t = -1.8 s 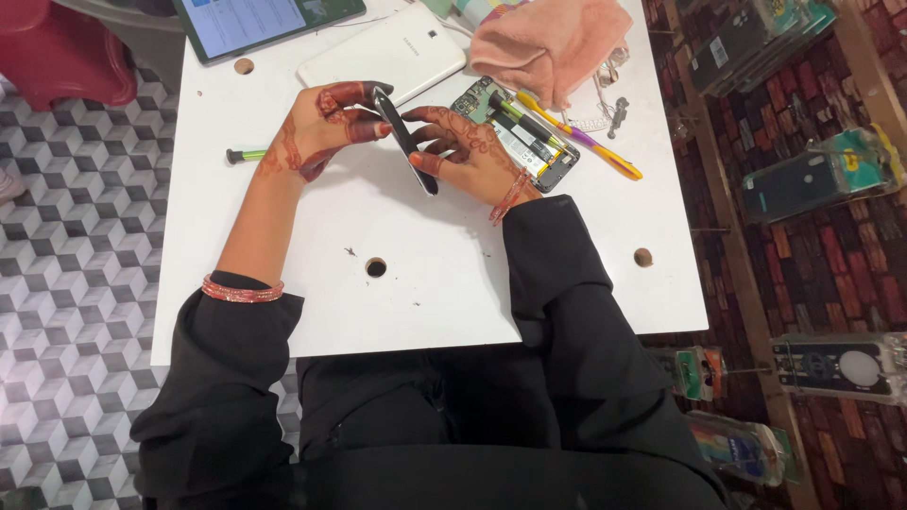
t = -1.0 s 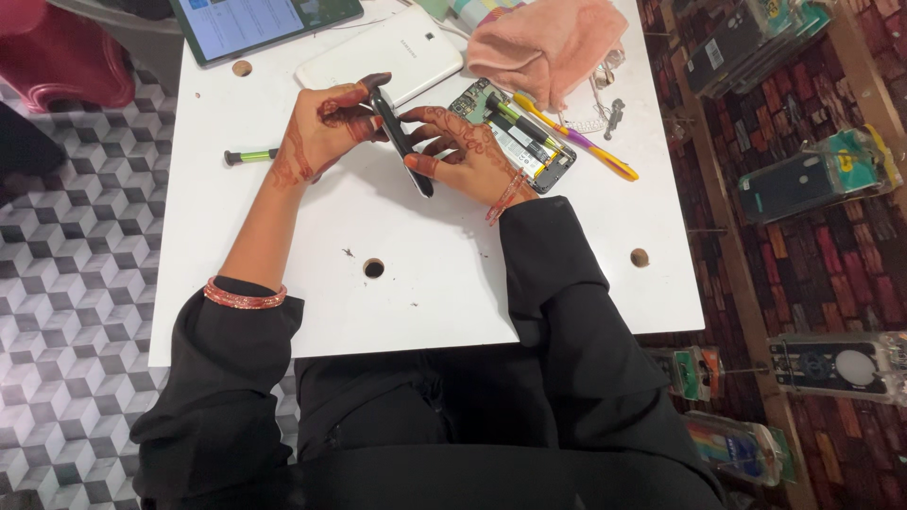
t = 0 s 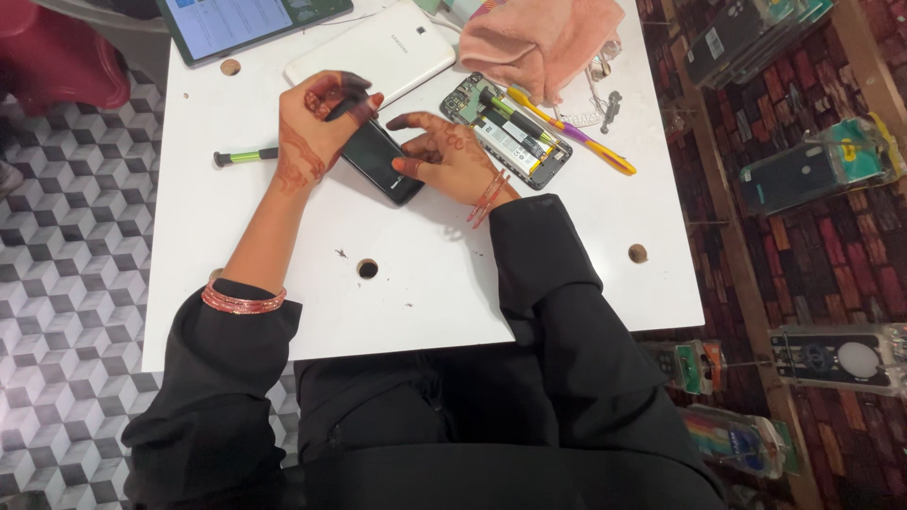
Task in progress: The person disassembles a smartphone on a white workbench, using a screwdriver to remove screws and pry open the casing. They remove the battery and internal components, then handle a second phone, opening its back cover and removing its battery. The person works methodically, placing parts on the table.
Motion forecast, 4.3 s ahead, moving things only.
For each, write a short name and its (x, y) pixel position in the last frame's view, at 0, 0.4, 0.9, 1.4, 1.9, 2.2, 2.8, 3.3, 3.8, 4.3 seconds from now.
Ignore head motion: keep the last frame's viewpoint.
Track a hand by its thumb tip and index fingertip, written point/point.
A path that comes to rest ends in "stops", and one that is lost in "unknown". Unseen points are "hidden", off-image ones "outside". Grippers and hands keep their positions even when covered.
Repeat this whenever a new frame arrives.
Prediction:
small black phone with red battery: (376, 152) (393, 112) (383, 121) (390, 124) (394, 131) (408, 113) (417, 113) stops
black phone back cover: (376, 152) (390, 115) (380, 124) (387, 125) (391, 133) (405, 113) (415, 113) stops
left hand: (374, 105)/(363, 90) (389, 117)/(373, 82) (373, 113)/(361, 58) (392, 138)/(374, 61) (395, 142)/(380, 71) (401, 155)/(385, 85) (404, 177)/(402, 138) (399, 177)/(394, 125) (406, 177)/(400, 122) (410, 177)/(403, 135)
right hand: (399, 166)/(397, 129) (409, 144)/(427, 114) (424, 150)/(406, 118) (421, 169)/(405, 125) (425, 179)/(406, 120) (423, 159)/(423, 72) (406, 143)/(437, 51) (411, 154)/(435, 44) (415, 159)/(441, 40) (411, 157)/(440, 38)

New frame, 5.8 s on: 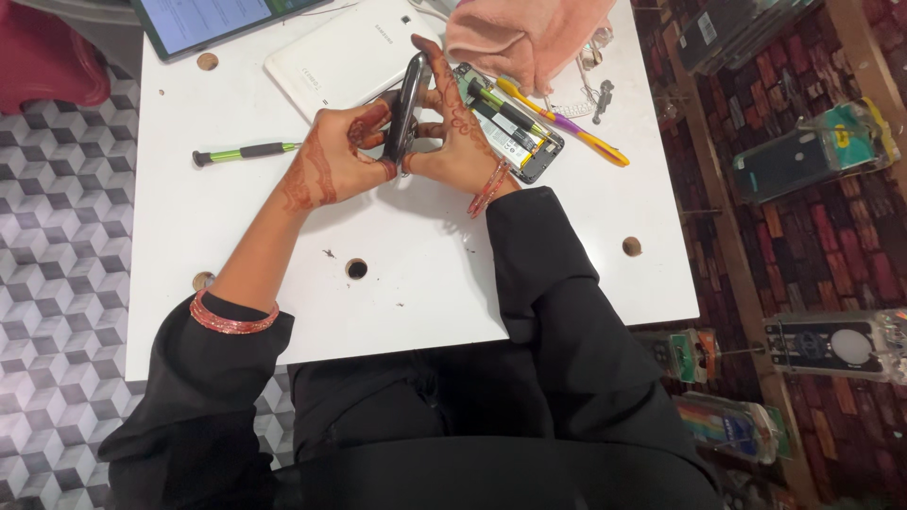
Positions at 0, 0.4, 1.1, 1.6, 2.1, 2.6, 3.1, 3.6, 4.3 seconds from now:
small black phone with red battery: (407, 113) (412, 117) (428, 128) (433, 122) (436, 109) (430, 116) (444, 128) (425, 161) (436, 149)
black phone back cover: (401, 112) (404, 116) (420, 123) (428, 118) (432, 104) (423, 112) (431, 119) (398, 104) (344, 178)
left hand: (398, 162)/(397, 136) (399, 174)/(396, 144) (407, 189)/(410, 120) (401, 185)/(412, 106) (390, 156)/(396, 124) (387, 173)/(404, 125) (400, 187)/(418, 142) (357, 140)/(377, 99) (356, 126)/(360, 117)
right hand: (401, 160)/(420, 37) (413, 148)/(425, 52) (425, 140)/(432, 67) (430, 128)/(438, 73) (452, 90)/(439, 77) (457, 97)/(428, 91) (461, 115)/(423, 97) (452, 148)/(402, 142) (471, 154)/(396, 119)

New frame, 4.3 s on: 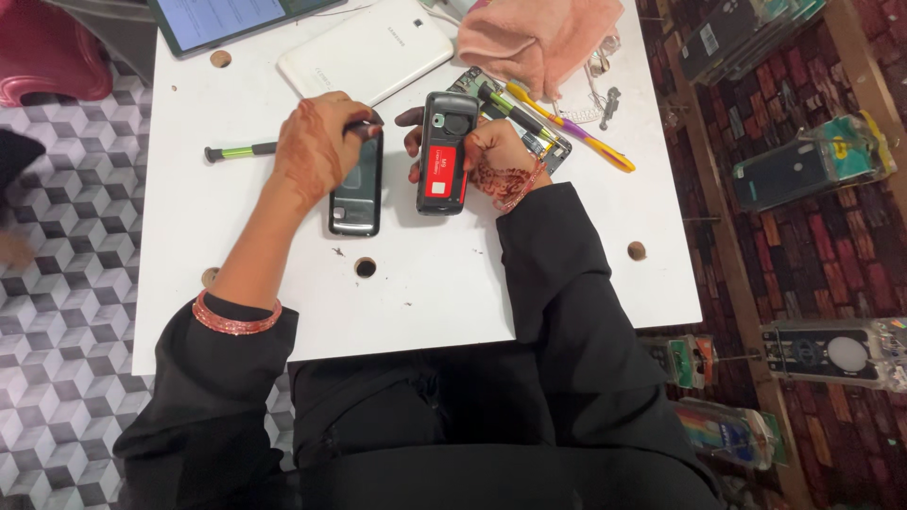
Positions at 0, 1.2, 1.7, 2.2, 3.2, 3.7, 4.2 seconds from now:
small black phone with red battery: (445, 153) (425, 152) (423, 151) (426, 155) (431, 184) (441, 127) (425, 101)
black phone back cover: (356, 180) (363, 202) stops
left hand: (365, 129)/(370, 120) (414, 119)/(426, 96) (409, 119)/(417, 98) (415, 125)/(423, 102) (397, 115)/(409, 94) (425, 202)/(413, 84) (419, 149)/(404, 72)
right hand: (479, 159)/(406, 123) (440, 142)/(408, 109) (431, 138)/(404, 109) (439, 138)/(409, 110) (450, 146)/(414, 117) (470, 105)/(471, 63) (441, 104)/(444, 69)

